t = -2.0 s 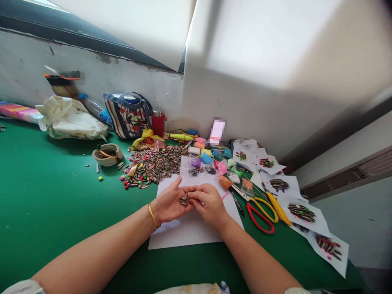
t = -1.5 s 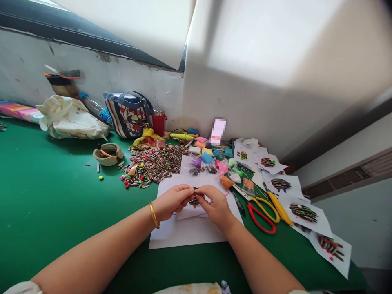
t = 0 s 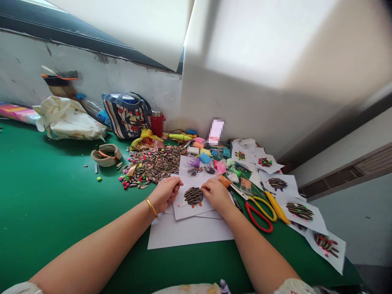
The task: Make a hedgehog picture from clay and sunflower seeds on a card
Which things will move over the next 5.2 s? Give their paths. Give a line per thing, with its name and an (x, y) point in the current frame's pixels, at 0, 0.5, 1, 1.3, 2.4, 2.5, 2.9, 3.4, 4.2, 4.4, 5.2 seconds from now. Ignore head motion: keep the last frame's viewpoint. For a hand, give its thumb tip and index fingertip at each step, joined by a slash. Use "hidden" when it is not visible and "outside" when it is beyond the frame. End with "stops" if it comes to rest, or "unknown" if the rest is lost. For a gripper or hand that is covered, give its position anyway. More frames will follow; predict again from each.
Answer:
handful of sunflower seeds: hidden (176, 190) (183, 195) (185, 195) (168, 185) (168, 185) (168, 185) (175, 185) (168, 182) stops
left hand: (182, 180)/(182, 185) (175, 173)/(184, 178) (178, 174)/(196, 182) (179, 174)/(196, 183) (168, 171)/(174, 175) (168, 171)/(174, 175) (168, 171)/(174, 175) (168, 169)/(183, 173) (163, 170)/(172, 172) stops
right hand: (203, 188)/(200, 191) (206, 186)/(201, 186) (189, 201)/(184, 200) (190, 203)/(185, 202) (205, 195)/(201, 196) (205, 195)/(201, 196) (204, 195)/(201, 196) (203, 192)/(200, 192) (210, 189)/(207, 189) (208, 190)/(204, 191) (206, 192)/(201, 192)

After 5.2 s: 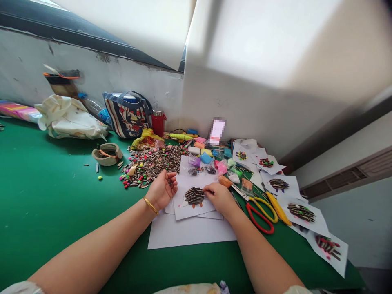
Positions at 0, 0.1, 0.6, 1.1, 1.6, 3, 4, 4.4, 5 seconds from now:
left hand: (166, 171)/(175, 174) (166, 171)/(175, 174) (170, 171)/(176, 174) (161, 168)/(162, 168) (163, 168)/(164, 165) (187, 185)/(186, 192) (186, 185)/(186, 192) (185, 176)/(188, 186) (184, 177)/(206, 188)
right hand: (206, 192)/(201, 192) (206, 192)/(201, 192) (206, 192)/(201, 192) (209, 188)/(205, 187) (208, 188)/(203, 188) (210, 198)/(206, 199) (204, 200)/(201, 205) (203, 200)/(202, 204) (193, 202)/(189, 200)

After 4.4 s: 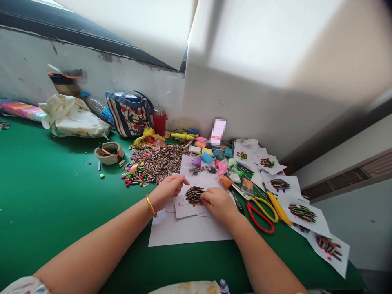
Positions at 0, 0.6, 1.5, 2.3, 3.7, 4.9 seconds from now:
left hand: (186, 175)/(188, 184) (185, 176)/(206, 187) (173, 166)/(181, 175) (174, 166)/(182, 175) (196, 201)/(196, 185) (196, 204)/(198, 187)
right hand: (203, 199)/(202, 203) (194, 201)/(189, 198) (209, 195)/(205, 196) (206, 195)/(201, 197) (214, 190)/(207, 185) (209, 195)/(199, 187)

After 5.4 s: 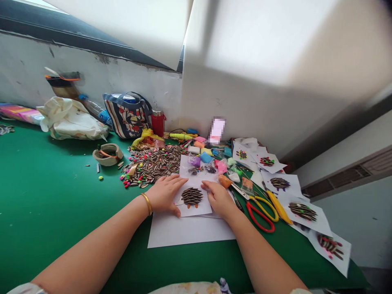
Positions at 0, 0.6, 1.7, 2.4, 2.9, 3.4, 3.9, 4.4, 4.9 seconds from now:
bag of orange-brown clay: (225, 181) (225, 181) (224, 180) (202, 187) (201, 190) (199, 190) stops
left hand: (180, 218)/(189, 180) (187, 204)/(188, 180) (186, 181)/(186, 173) (192, 186)/(194, 184) (195, 188)/(195, 186) (195, 194)/(198, 190) (196, 194)/(196, 195) stops
right hand: (212, 194)/(202, 182) (211, 192)/(202, 182) (221, 180)/(223, 174) (202, 192)/(200, 182) (200, 194)/(198, 184) (199, 195)/(197, 193) (201, 194)/(196, 195) (201, 197)/(195, 182) (200, 196)/(196, 181)

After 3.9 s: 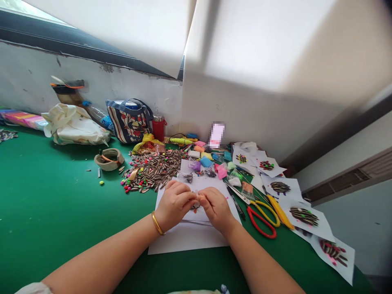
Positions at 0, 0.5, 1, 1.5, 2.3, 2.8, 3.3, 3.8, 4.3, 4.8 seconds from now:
bag of orange-brown clay: (198, 197) (196, 194) (196, 195) (198, 194) (199, 192) (198, 192) (199, 190) (217, 179) (220, 182) (224, 185)
small piece of orange-brown clay: hidden hidden hidden hidden hidden (192, 194) (192, 193) (188, 182) (190, 188) (193, 196)
left hand: (196, 199)/(196, 200) (197, 197)/(195, 198) (197, 196)/(195, 201) (196, 198)/(198, 195) (193, 193)/(193, 195) (193, 194)/(192, 195) (191, 192)/(194, 188) (187, 181)/(185, 176) (192, 188)/(191, 186) (198, 194)/(194, 187)
right hand: (202, 199)/(197, 200) (201, 202)/(196, 186) (201, 201)/(196, 185) (202, 200)/(197, 184) (202, 198)/(197, 185) (201, 198)/(197, 184) (203, 197)/(199, 183) (217, 184)/(217, 174) (209, 191)/(205, 180) (193, 200)/(191, 193)

